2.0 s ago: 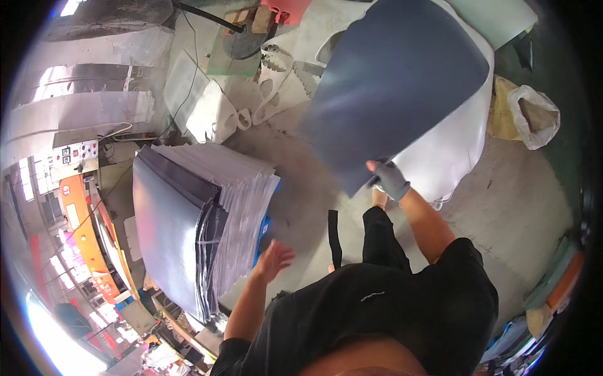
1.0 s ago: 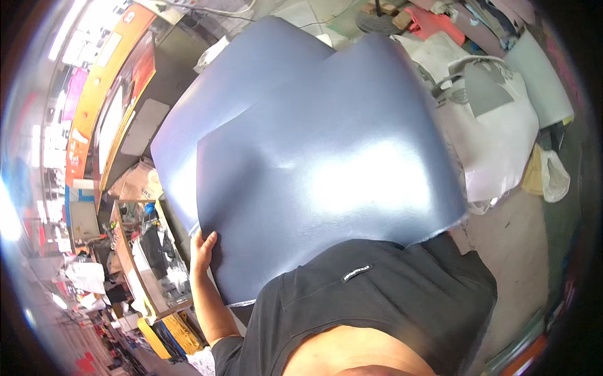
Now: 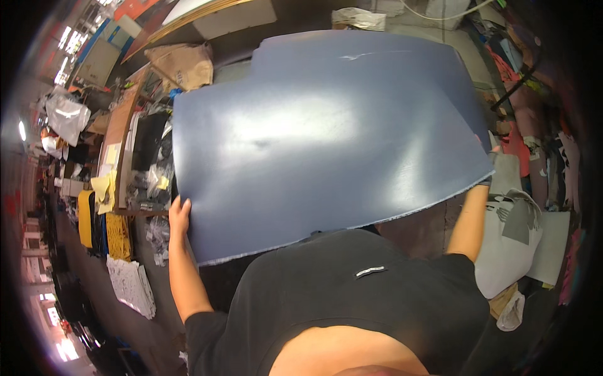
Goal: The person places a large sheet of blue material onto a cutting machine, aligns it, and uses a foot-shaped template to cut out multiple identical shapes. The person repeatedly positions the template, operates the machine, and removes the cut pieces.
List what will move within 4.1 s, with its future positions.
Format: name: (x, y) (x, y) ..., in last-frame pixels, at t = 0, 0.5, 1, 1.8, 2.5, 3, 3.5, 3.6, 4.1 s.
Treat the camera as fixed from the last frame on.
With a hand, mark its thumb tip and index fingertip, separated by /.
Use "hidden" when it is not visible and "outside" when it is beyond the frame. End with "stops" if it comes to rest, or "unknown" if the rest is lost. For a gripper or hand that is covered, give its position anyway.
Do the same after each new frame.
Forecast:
large blue sheet: (325, 160) (298, 136) (315, 123) (201, 73) (151, 37) (172, 22) (175, 21) (175, 22) (171, 16)
left hand: (189, 200)/(188, 193) (202, 190)/(204, 187) (217, 173)/(212, 177) (144, 102)/(147, 103) (119, 94)/(121, 95) (128, 69)/(130, 70) (128, 61)/(130, 64) (126, 61)/(128, 63) (132, 57)/(134, 58)
right hand: (490, 142)/(472, 134) (458, 132)/(458, 139) (455, 134)/(460, 144) (385, 59)/(386, 71) outside outside (236, 14)/(236, 20) (238, 18)/(238, 22) outside

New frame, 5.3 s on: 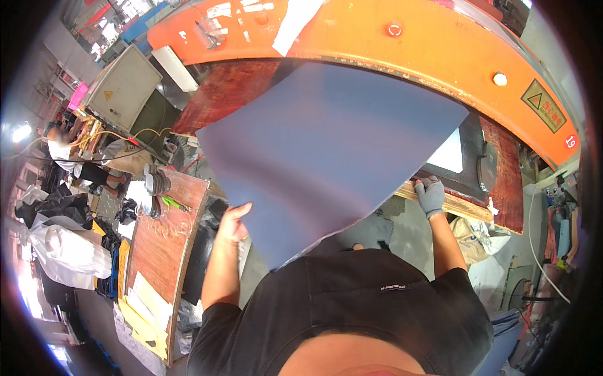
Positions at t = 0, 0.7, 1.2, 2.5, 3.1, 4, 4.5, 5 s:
large blue sheet: (320, 150) (326, 183) (327, 162) (359, 138) (371, 145) (372, 149) (367, 167) (375, 159)
left hand: (246, 204)/(257, 197) (216, 234)/(227, 232) (248, 205)/(261, 201) (309, 227)/(298, 233) (302, 188)/(285, 169) (305, 181)/(293, 160) (280, 196)/(275, 177) unknown
right hand: (417, 183)/(420, 183) (417, 214)/(420, 210) (433, 128)/(431, 133) (444, 145)/(443, 148) (460, 176)/(459, 178) (462, 178)/(468, 178) (462, 216)/(465, 220) (461, 216)/(465, 219)

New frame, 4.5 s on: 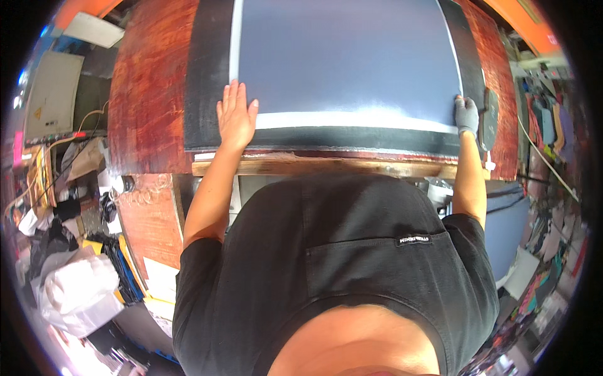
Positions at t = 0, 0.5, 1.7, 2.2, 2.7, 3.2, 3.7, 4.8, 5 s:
large blue sheet: (347, 47) (348, 41) (347, 31) stops
foot-shaped metal cutting die: (489, 119) (489, 119) (489, 113) (466, 97) (284, 58) (271, 66) (265, 64) (259, 65) (259, 65)
wooden sliding table with cutting mat: (325, 75) (325, 75) (325, 75) (325, 75) (325, 75) (325, 75) (325, 75) (305, 62) (308, 61)
right hand: (458, 95)/(460, 99) (458, 96)/(461, 99) (475, 114)/(490, 107) (465, 96)/(466, 80) (278, 61)/(305, 40) (293, 117)/(307, 74) (275, 117)/(286, 78) (354, 156)/(360, 155) (358, 145)/(361, 149)

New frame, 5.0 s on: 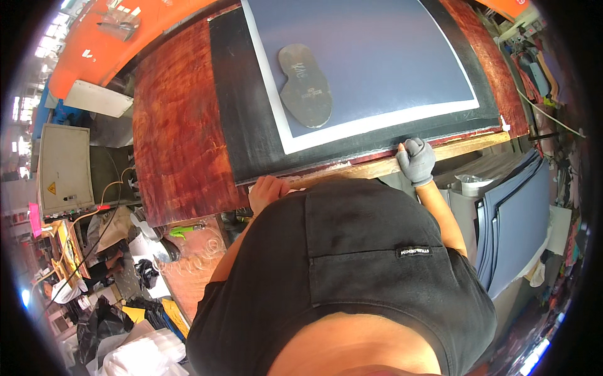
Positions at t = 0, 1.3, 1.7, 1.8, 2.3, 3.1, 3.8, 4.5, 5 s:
wooden sliding table with cutting mat: (334, 85) (358, 109) (357, 110) (358, 107) (365, 107) (359, 115) (352, 118) (353, 137) (361, 235)
left hand: (285, 185)/(282, 189) (268, 159)/(264, 163) (268, 157)/(263, 160) (268, 156)/(263, 159) (266, 160)/(255, 155) (264, 173)/(244, 156) (260, 177)/(240, 153) (292, 212)/(270, 201) (325, 309)/(309, 307)
right hand: (402, 147)/(406, 149) (494, 129)/(509, 121) (433, 59)/(456, 46) (436, 48)/(456, 43) (489, 90)/(490, 79) (494, 112)/(493, 112) (459, 120)/(462, 116) (467, 157)/(470, 155) (377, 256)/(397, 219)

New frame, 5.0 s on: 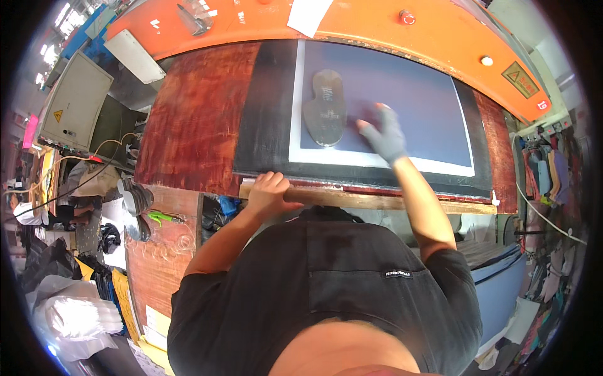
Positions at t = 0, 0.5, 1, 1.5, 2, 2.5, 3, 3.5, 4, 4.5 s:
large blue sheet: (386, 99) (386, 99) (386, 99) (386, 99) (386, 99) (390, 129) (389, 128) (375, 131) stops
foot-shaped metal cutting die: (325, 108) (327, 152) (377, 154) (369, 155) (370, 157) (372, 156) (362, 159) stops
wooden sliding table with cutting mat: (349, 122) (346, 152) stops
blue sole-shaped cutout: hidden hidden hidden hidden hidden (326, 154) (349, 137) (369, 133) (316, 174) (326, 183)
left hand: (298, 204)/(284, 190) (305, 208)/(303, 191) (301, 206)/(301, 193) (301, 204)/(302, 193) (312, 185)/(300, 168) (310, 150)/(313, 149) (307, 153)/(311, 157) (292, 142)/(309, 146) (295, 158)/(313, 163) (301, 194)/(318, 176)
right hand: (361, 127)/(377, 106) (309, 160)/(334, 131) (377, 147)/(381, 131) (352, 166)/(373, 139) (370, 157)/(386, 140) (388, 162)/(390, 155) (359, 150)/(362, 144) (353, 136)/(355, 123) (347, 167)/(344, 158) (351, 159)/(343, 159)

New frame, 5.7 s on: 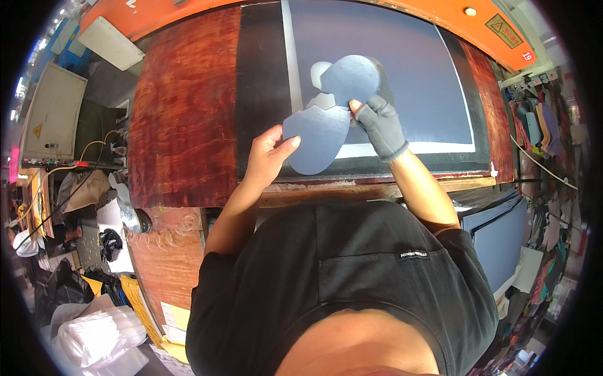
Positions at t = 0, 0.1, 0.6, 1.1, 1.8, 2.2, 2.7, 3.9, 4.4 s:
large blue sheet: (382, 66) (382, 66) (382, 66) (382, 66) (398, 74) (396, 55) (387, 49) (388, 55) (410, 78)
blue sole-shaped cutout: (328, 118) (323, 121) (222, 130) (215, 135) stops
left hand: (296, 138)/(299, 131) (292, 140)/(297, 133) (210, 149)/(208, 141) (284, 151)/(282, 138) (327, 165)/(328, 146) (318, 93)/(317, 77) (322, 79)/(331, 72) (296, 110)/(306, 96) (325, 164)/(332, 152)
right hand: (351, 106)/(349, 111) (347, 103)/(343, 111) (296, 96)/(297, 85) (326, 154)/(331, 142) (383, 111)/(381, 110) (395, 118)/(393, 117) (398, 121)/(394, 120) (396, 117)/(393, 116) (392, 114)/(390, 112)

